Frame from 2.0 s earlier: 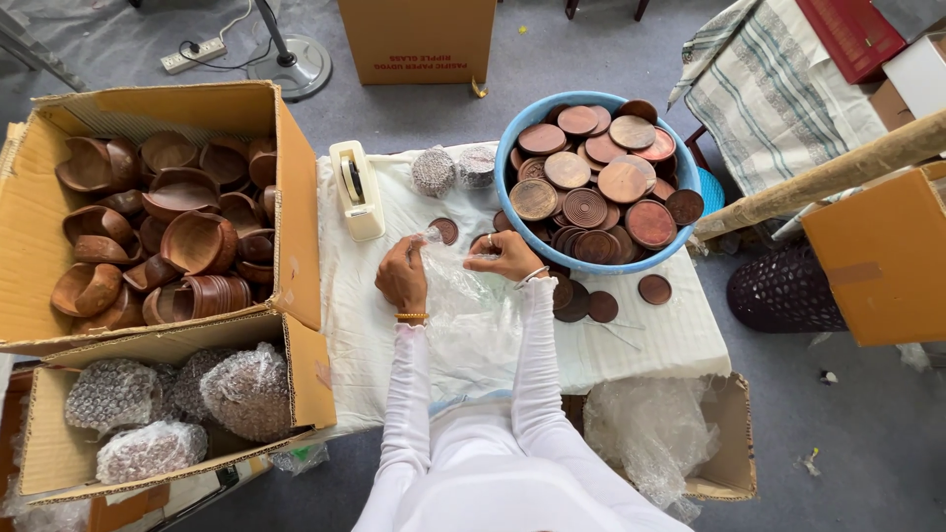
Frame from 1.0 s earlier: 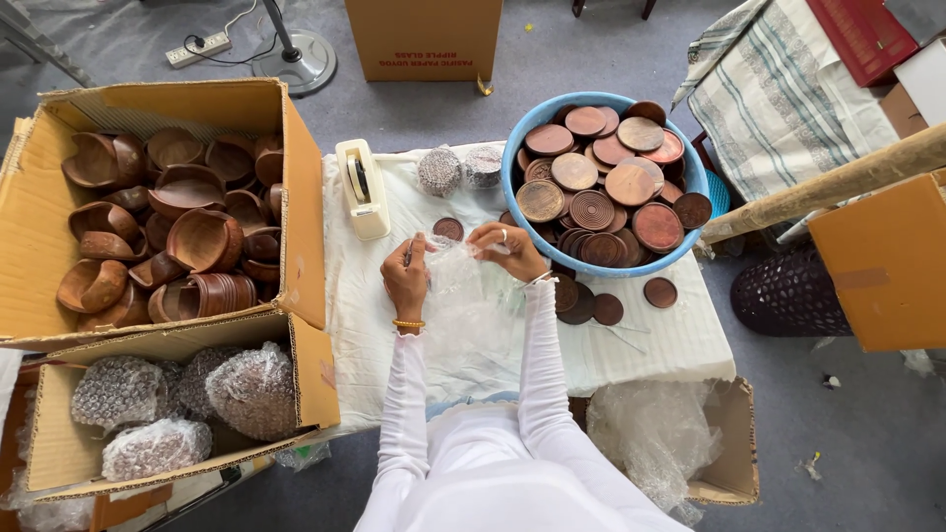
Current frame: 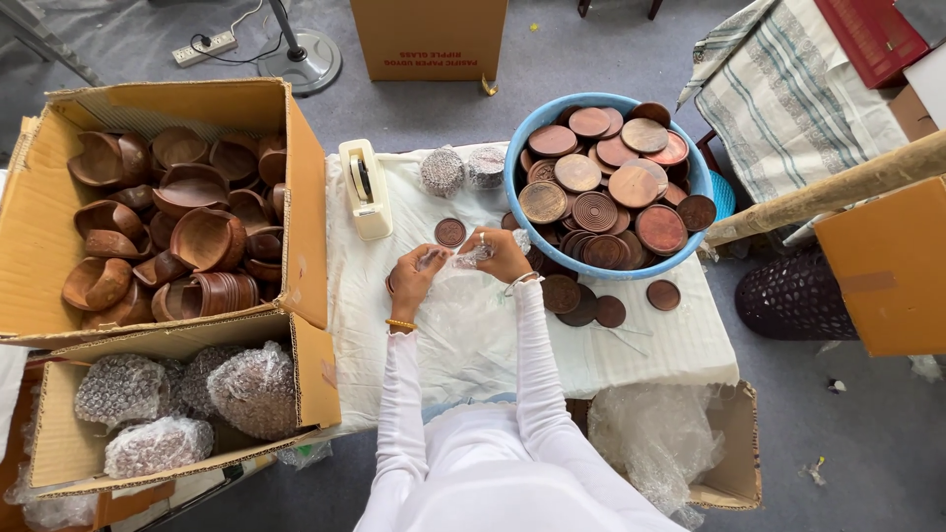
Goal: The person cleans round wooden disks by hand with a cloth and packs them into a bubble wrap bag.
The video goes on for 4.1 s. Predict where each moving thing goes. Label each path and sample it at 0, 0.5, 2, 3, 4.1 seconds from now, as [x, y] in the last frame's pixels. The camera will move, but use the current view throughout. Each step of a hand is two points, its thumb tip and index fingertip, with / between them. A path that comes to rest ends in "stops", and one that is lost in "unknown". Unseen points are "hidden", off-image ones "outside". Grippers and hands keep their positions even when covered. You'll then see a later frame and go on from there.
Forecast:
clear bubble wrap bag: [467, 306] [469, 302] [464, 290] [448, 290] [456, 313]
left hand: [447, 253]/[451, 249] [440, 245]/[436, 241] [404, 237]/[407, 239] [376, 250]/[379, 245] [411, 241]/[415, 236]
right hand: [461, 265]/[460, 252] [463, 273]/[457, 249] [459, 238]/[463, 231] [507, 214]/[506, 218] [437, 251]/[448, 246]

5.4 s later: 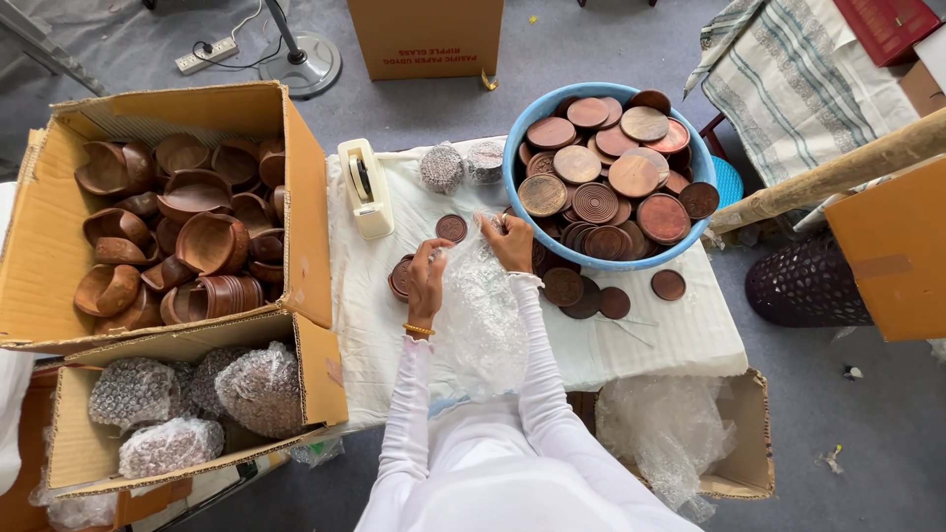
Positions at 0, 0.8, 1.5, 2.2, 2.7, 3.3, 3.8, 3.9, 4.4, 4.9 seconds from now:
clear bubble wrap bag: [482, 313] [472, 307] [472, 318] [480, 328] [487, 329] [477, 331] stops
left hand: [438, 257]/[445, 247] [423, 233]/[428, 253] [419, 237]/[419, 258] [417, 243]/[437, 264] [466, 296]/[461, 264] [458, 291]/[454, 266] [451, 289]/[451, 268] [450, 288]/[449, 267] [452, 292]/[451, 271] [462, 286]/[458, 270]
right hand: [478, 216]/[500, 234] [466, 238]/[480, 229] [457, 256]/[461, 252] [472, 245]/[490, 247] [475, 255]/[468, 240] [457, 279]/[462, 263] [460, 276]/[460, 265] [459, 276]/[461, 266] [467, 263]/[471, 256] [467, 259]/[472, 254]

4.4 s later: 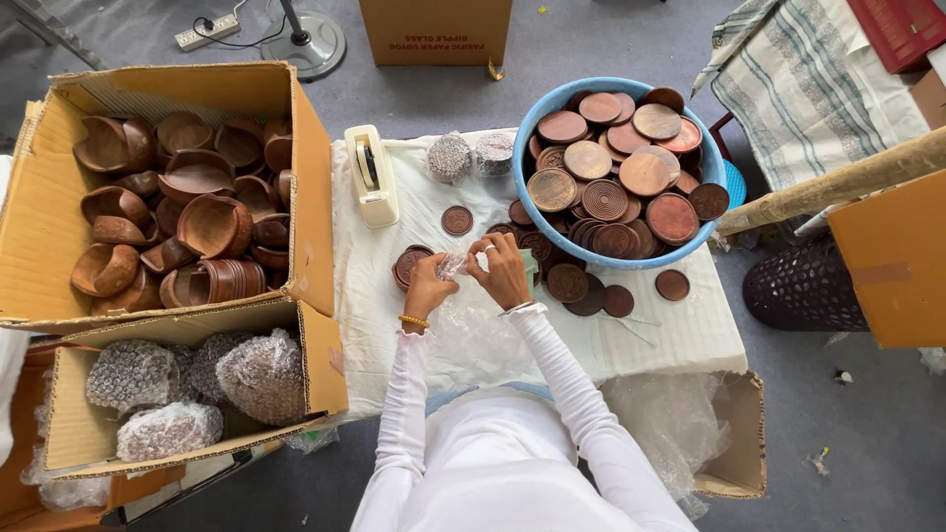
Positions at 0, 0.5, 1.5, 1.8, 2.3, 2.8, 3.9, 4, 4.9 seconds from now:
clear bubble wrap bag: [476, 324] [476, 320] [478, 326] [474, 313] [415, 310] [457, 312] [477, 300] stops
left hand: [455, 284]/[454, 262] [465, 278]/[461, 262] [451, 252]/[448, 260] [429, 244]/[430, 257] [376, 236]/[375, 241] [424, 230]/[415, 240] [450, 262]/[459, 252] [458, 255]/[465, 253] [454, 249]/[459, 254]
right hand: [471, 255]/[476, 249] [472, 251]/[477, 246] [459, 274]/[459, 266] [465, 287]/[466, 281] [548, 291]/[551, 290] [477, 295]/[496, 242] [483, 212]/[487, 231] [481, 213]/[485, 232] [465, 254]/[465, 244]

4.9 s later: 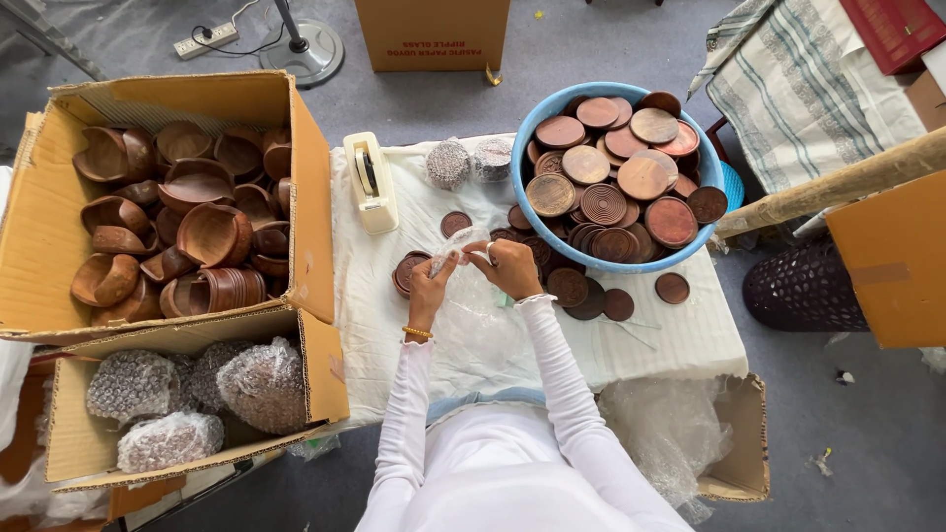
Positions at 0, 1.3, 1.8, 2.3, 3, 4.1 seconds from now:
clear bubble wrap bag: [476, 307] [457, 293] [446, 308] [446, 312] [440, 284] [459, 304]
left hand: [455, 253]/[460, 258] [399, 233]/[393, 233] [404, 250]/[394, 247] [438, 243]/[435, 243] [386, 264]/[392, 253] [413, 231]/[403, 231]
right hand: [466, 258]/[466, 248] [575, 278]/[562, 293] [532, 285]/[536, 272] [459, 289]/[468, 266] [492, 211]/[496, 213] [605, 219]/[599, 239]

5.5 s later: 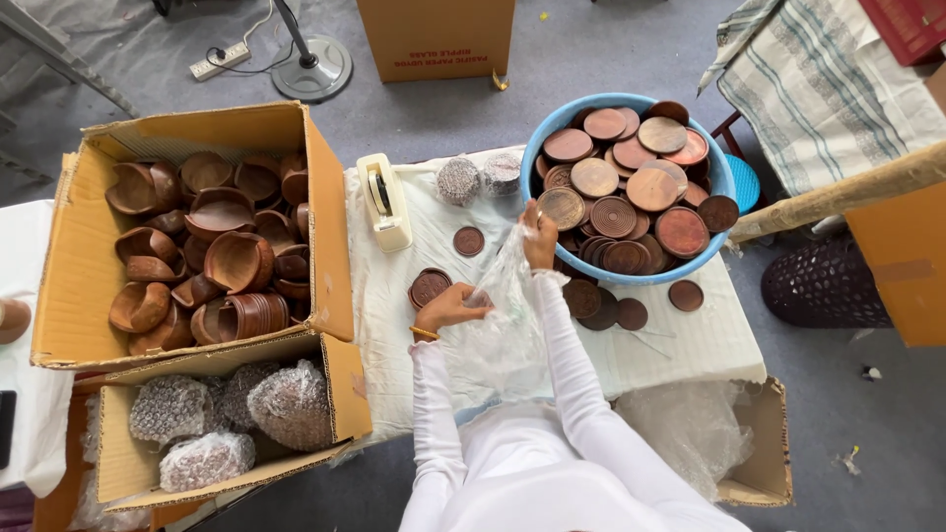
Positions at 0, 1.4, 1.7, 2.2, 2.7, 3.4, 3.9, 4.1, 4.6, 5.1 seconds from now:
clear bubble wrap bag: [500, 310] [507, 308] [491, 322] [486, 322] [486, 324] [446, 311] [469, 323] [473, 314] [475, 307] [476, 302]
left hand: [490, 315]/[479, 314] [481, 278]/[476, 282] [465, 263]/[461, 262] [468, 263]/[464, 268] [460, 262]/[461, 266] [387, 273]/[381, 276] [435, 263]/[425, 272] [451, 259]/[442, 270] [442, 262]/[446, 256] [450, 285]/[453, 251]
right hand: [533, 201]/[519, 225] [611, 225]/[581, 237] [556, 241]/[553, 247] [487, 273]/[478, 256] [484, 279]/[473, 261] [609, 237]/[611, 235] [494, 262]/[482, 240] [481, 243]/[472, 255] [507, 251]/[505, 258] [482, 275]/[473, 237]

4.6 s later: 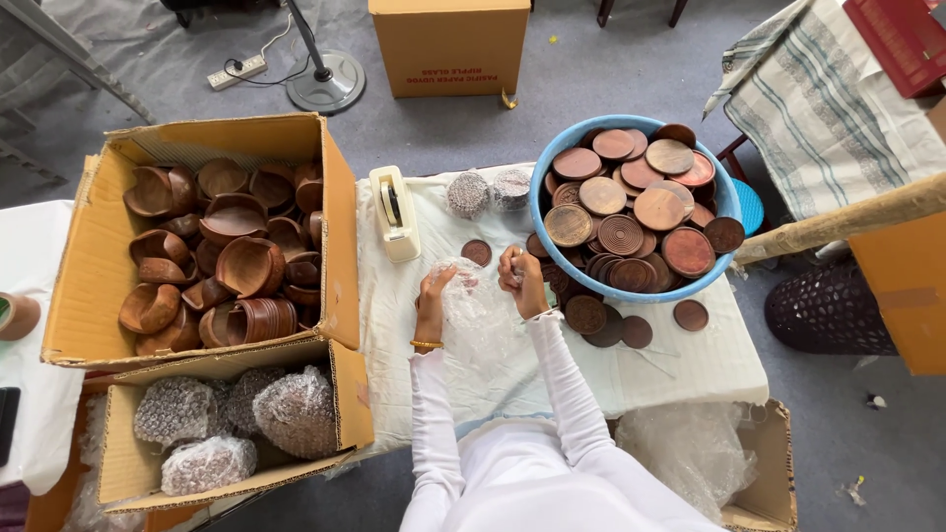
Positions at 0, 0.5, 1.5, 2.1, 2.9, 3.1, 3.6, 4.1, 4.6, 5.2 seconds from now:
clear bubble wrap bag: [479, 315] [480, 310] [492, 299] [490, 307] [499, 325] [501, 318] [484, 319] [503, 331] stops
left hand: [448, 269]/[452, 264] [455, 292]/[459, 259] [484, 292]/[457, 268] [474, 277]/[461, 265] [517, 289]/[495, 278] [500, 278]/[490, 278] [458, 267]/[450, 269] [489, 275]/[497, 271] [496, 271]/[488, 257] [497, 270]/[488, 263]
right hand: [512, 261]/[510, 267] [487, 282]/[480, 245] [481, 283]/[481, 275] [522, 244]/[523, 246] [510, 248]/[509, 254] [522, 245]/[522, 250] [597, 237]/[609, 235] [529, 248]/[539, 252] [503, 271]/[495, 258] [499, 264]/[499, 256]

